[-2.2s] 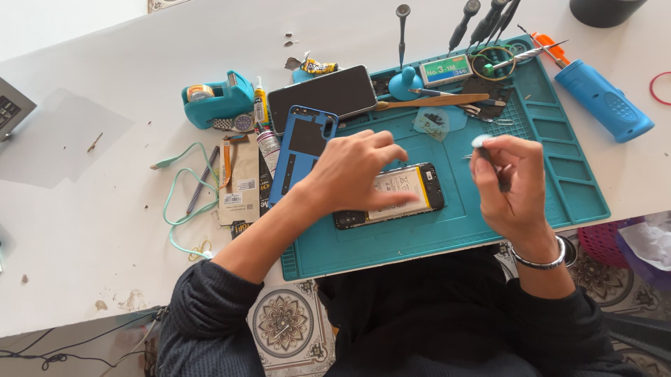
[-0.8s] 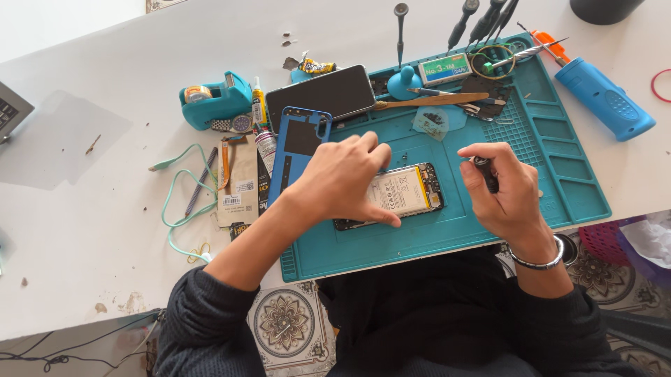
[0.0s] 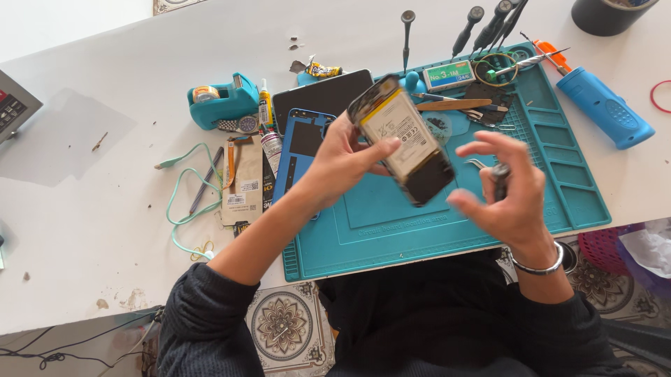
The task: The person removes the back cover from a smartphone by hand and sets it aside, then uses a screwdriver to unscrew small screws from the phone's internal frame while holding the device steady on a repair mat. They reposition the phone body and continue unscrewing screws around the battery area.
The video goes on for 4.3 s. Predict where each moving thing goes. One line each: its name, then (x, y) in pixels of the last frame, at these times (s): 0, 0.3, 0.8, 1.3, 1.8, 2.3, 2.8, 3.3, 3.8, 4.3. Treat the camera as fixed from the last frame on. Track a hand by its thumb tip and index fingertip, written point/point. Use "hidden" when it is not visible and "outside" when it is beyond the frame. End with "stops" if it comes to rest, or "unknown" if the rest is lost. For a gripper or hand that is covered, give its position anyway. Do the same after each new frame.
dark precision screwdriver: (500, 181) (478, 180) (452, 200) (510, 175) (482, 167) (473, 173) stops
opened phone body with exposed battery: (401, 140) (418, 158) (394, 206) (388, 206) (379, 214) stops
blue phone back cover: (304, 161) (304, 161) (304, 161) (304, 161) (304, 161) (304, 161) (303, 178) (325, 192) (331, 192) (331, 192)
white and purple glue tube: (274, 153) (274, 153) (274, 153) (274, 153) (274, 153) (274, 153) (277, 161) (281, 169) (285, 177) (263, 186)
left hand: (396, 140)/(389, 117) (398, 142)/(404, 112) (374, 204)/(363, 189) (399, 209)/(376, 184) (409, 213)/(396, 181) (413, 196)/(387, 170) (334, 142)/(308, 120) (338, 135)/(304, 125) (288, 160)/(248, 148) (307, 164)/(271, 160)
right hand: (450, 195)/(484, 135) (433, 207)/(452, 147) (428, 232)/(423, 181) (510, 170)/(498, 170) (484, 161)/(494, 162) (474, 168)/(483, 162) (466, 167)/(477, 159) stops

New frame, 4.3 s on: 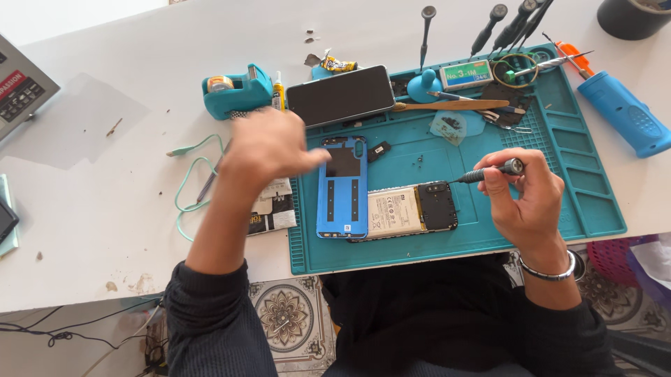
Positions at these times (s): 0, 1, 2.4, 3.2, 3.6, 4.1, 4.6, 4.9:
dark precision screwdriver: (490, 173) (489, 172) (493, 170) (489, 171) (489, 172) (492, 168) (493, 155) (493, 154)
opened phone body with exposed battery: (401, 210) (401, 210) (401, 210) (401, 210) (401, 210) (401, 210) (423, 200) (422, 200)
blue phone back cover: (342, 186) (319, 182) stops
white and purple glue tube: (276, 178) (273, 158) stops
left hand: (320, 158)/(284, 152) (376, 245)/(367, 185) (331, 216)/(337, 152) (336, 205)/(328, 161) (327, 205)/(328, 164) (408, 239)/(405, 165) (415, 231)/(411, 170) (415, 231)/(408, 172)
right hand: (484, 168)/(495, 161) (484, 168)/(495, 161) (488, 164)/(495, 166) (484, 168)/(492, 167) (484, 167)/(491, 167) (485, 162)/(494, 163) (473, 165)/(500, 146) (474, 160)/(496, 133)

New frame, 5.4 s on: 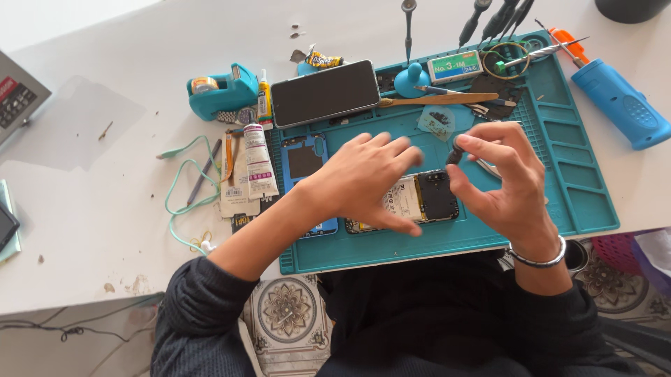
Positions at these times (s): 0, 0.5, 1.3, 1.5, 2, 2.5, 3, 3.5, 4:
dark precision screwdriver: (457, 153) (467, 156) (473, 156) (482, 149) (465, 153) (458, 154) (456, 155) (435, 162) (413, 161)
left hand: (416, 235)/(413, 163) (440, 218)/(424, 173) (428, 182)/(421, 175) (418, 168)/(408, 163) (403, 157)/(405, 153) (415, 158)/(415, 150) (424, 174)/(435, 158) (422, 179)/(443, 148) (416, 178)/(424, 160)
right hand: (449, 167)/(465, 141) (464, 154)/(487, 153) (498, 151)/(522, 153) (503, 143)/(526, 147) (480, 142)/(502, 148) (471, 145)/(491, 147) (465, 147)/(487, 147) (439, 158)/(456, 162) (410, 160)/(425, 164)

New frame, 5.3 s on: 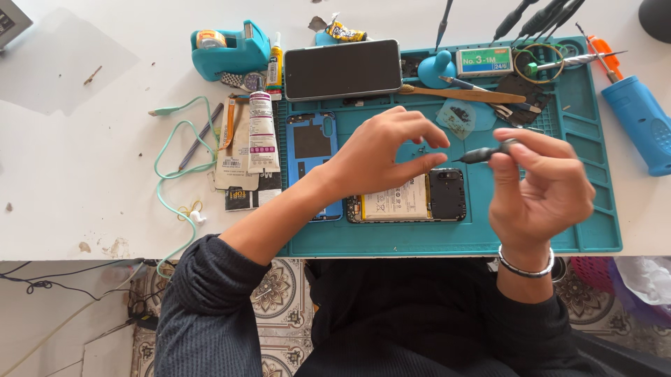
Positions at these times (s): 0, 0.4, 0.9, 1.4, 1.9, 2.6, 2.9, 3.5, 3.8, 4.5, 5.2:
dark precision screwdriver: (485, 153) (484, 157) (480, 156) (479, 155) (480, 141) (458, 158) (461, 160) (455, 157) (450, 157) (457, 168) (465, 165)
left hand: (443, 163)/(441, 152) (435, 171)/(437, 159) (431, 166)/(434, 162) (438, 175)/(436, 163) (428, 153)/(425, 149) (428, 146)/(420, 145) (437, 175)/(449, 157) (439, 176)/(443, 159) (439, 178)/(453, 156) (444, 163)/(436, 165) (426, 167)/(423, 160)
right hand: (491, 149)/(517, 153) (501, 149)/(526, 149) (490, 146)/(514, 150) (498, 147)/(521, 151) (476, 142)/(509, 136) (454, 161)/(487, 147) (443, 162)/(479, 157) (442, 164)/(470, 152) (439, 164)/(460, 158) (455, 167)/(468, 170) (475, 160)/(500, 165)

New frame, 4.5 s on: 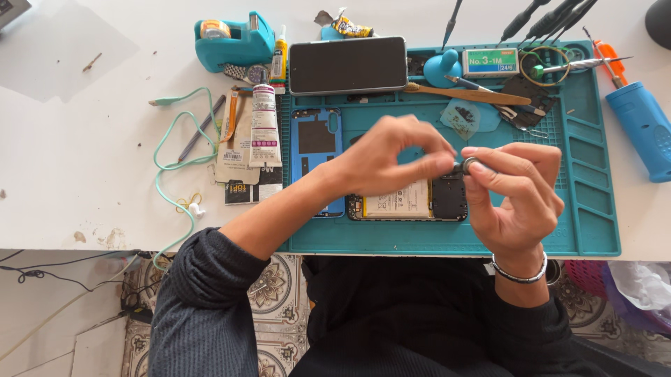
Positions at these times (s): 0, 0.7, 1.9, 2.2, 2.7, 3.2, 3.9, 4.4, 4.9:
dark precision screwdriver: (464, 167) (473, 165) (481, 171) (481, 169) (475, 181) (468, 183) (476, 194) (487, 192) (507, 192)
left hand: (452, 161)/(442, 164) (432, 166)/(428, 158) (437, 159)/(427, 152) (436, 158)/(427, 151) (431, 166)/(420, 152) (430, 170)/(421, 156) (444, 220)/(433, 194) (427, 213)/(420, 175) (444, 209)/(442, 196)
right hand: (463, 165)/(476, 170) (482, 160)/(508, 165) (482, 164)/(513, 166) (475, 162)/(508, 164) (452, 187)/(496, 179) (452, 197)/(499, 176) (476, 202)/(511, 197) (509, 194)/(533, 187) (543, 191)/(561, 177)

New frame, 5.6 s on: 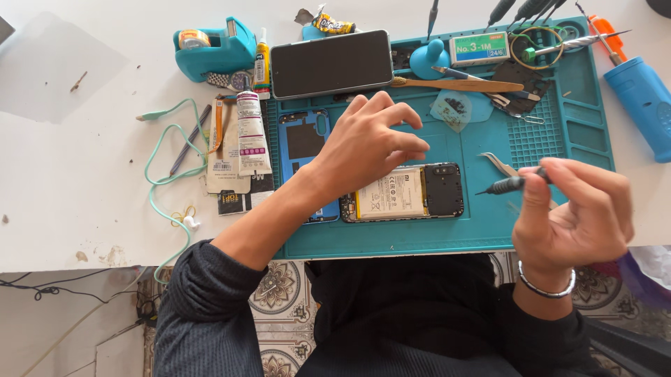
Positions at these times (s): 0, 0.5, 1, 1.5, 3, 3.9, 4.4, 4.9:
dark precision screwdriver: (512, 183) (510, 175) (473, 193) (471, 195) (457, 196) (449, 211) (449, 219) (451, 219)
left hand: (418, 159)/(419, 157) (420, 153)/(421, 151) (434, 146)/(422, 142) (406, 260)/(366, 263) (429, 196)/(416, 202) (429, 196)/(415, 184) (429, 221)/(426, 216) (430, 218)/(415, 217)
right hand: (530, 167)/(552, 162) (498, 176)/(549, 150) (461, 200)/(500, 171) (471, 206)/(481, 187) (454, 199)/(478, 179) (443, 225)/(467, 204) (452, 224)/(466, 213) (451, 224)/(481, 216)

